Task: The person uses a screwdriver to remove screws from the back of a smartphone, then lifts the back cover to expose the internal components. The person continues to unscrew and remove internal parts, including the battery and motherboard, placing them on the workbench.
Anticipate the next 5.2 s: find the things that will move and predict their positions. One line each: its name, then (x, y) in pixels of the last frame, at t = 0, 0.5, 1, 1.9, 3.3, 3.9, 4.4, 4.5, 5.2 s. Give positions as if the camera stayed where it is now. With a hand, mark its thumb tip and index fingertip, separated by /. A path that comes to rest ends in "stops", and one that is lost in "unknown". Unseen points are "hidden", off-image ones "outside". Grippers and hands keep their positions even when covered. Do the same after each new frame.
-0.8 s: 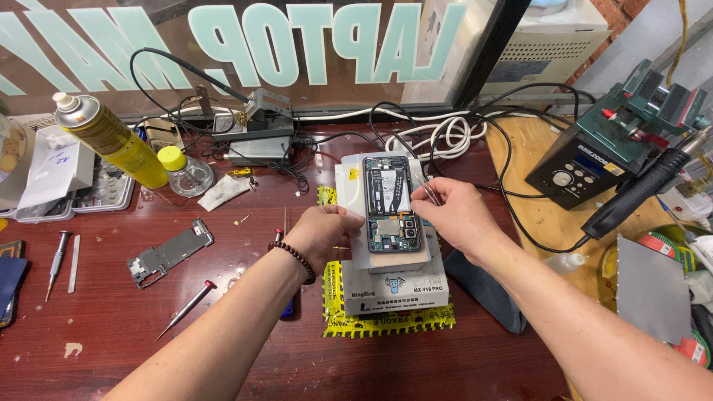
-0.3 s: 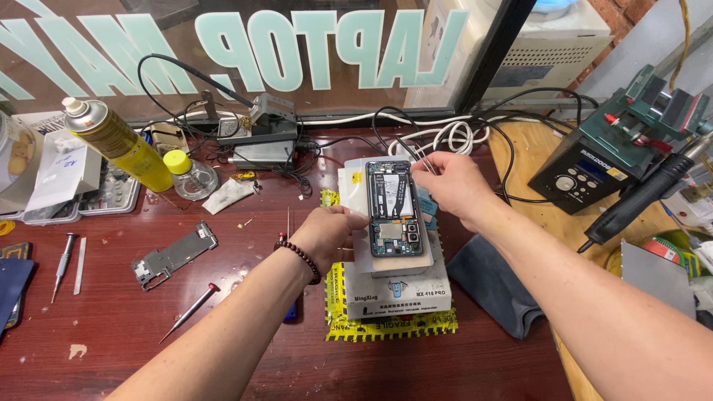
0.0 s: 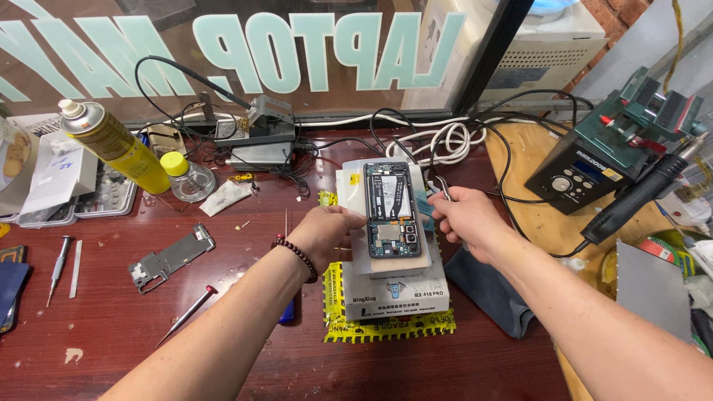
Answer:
opened smartphone with translucent backing sheet: (392, 209) (394, 212) (395, 203) (431, 223) (387, 219) (381, 227) (377, 229) (377, 229) (378, 214)
metal tweezers: (442, 189) (439, 230) (435, 202) (474, 159) (435, 191) (377, 183) (367, 188) (368, 191) (417, 206)
left hand: (365, 221)/(364, 221) (372, 211)/(368, 216) (368, 206)/(370, 213) (403, 195)/(409, 192) (365, 217)/(360, 216) (368, 221)/(359, 218) (367, 220)/(360, 219) (367, 220)/(361, 219) (345, 216)/(343, 232)
right hand: (434, 201)/(428, 203) (424, 240)/(427, 250) (425, 217)/(423, 232) (451, 164)/(452, 181) (421, 198)/(423, 199) (376, 192)/(370, 175) (375, 202)/(367, 179) (378, 202)/(370, 181) (406, 220)/(402, 212)

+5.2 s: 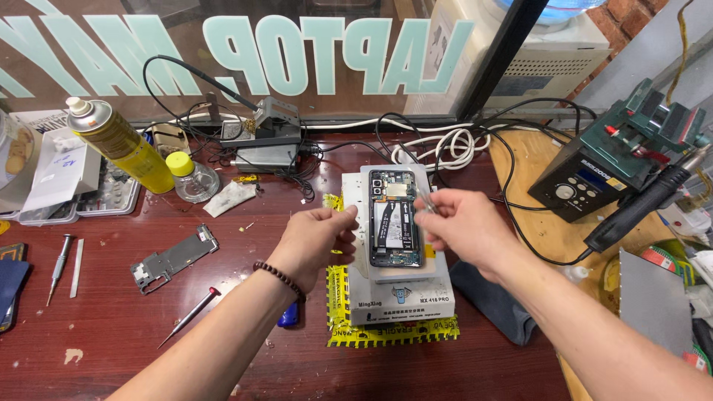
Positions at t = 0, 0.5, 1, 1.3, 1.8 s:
metal tweezers: (428, 204) (383, 228) (346, 210) (342, 224) (351, 237)
left hand: (356, 213)/(353, 229) (367, 214)/(364, 224) (312, 210)/(318, 210) (309, 211)/(316, 212) (317, 215)/(326, 219)
right hand: (417, 217)/(413, 209) (377, 235)/(371, 224) (389, 197)/(378, 171) (389, 195)/(375, 167) (383, 195)/(368, 170)

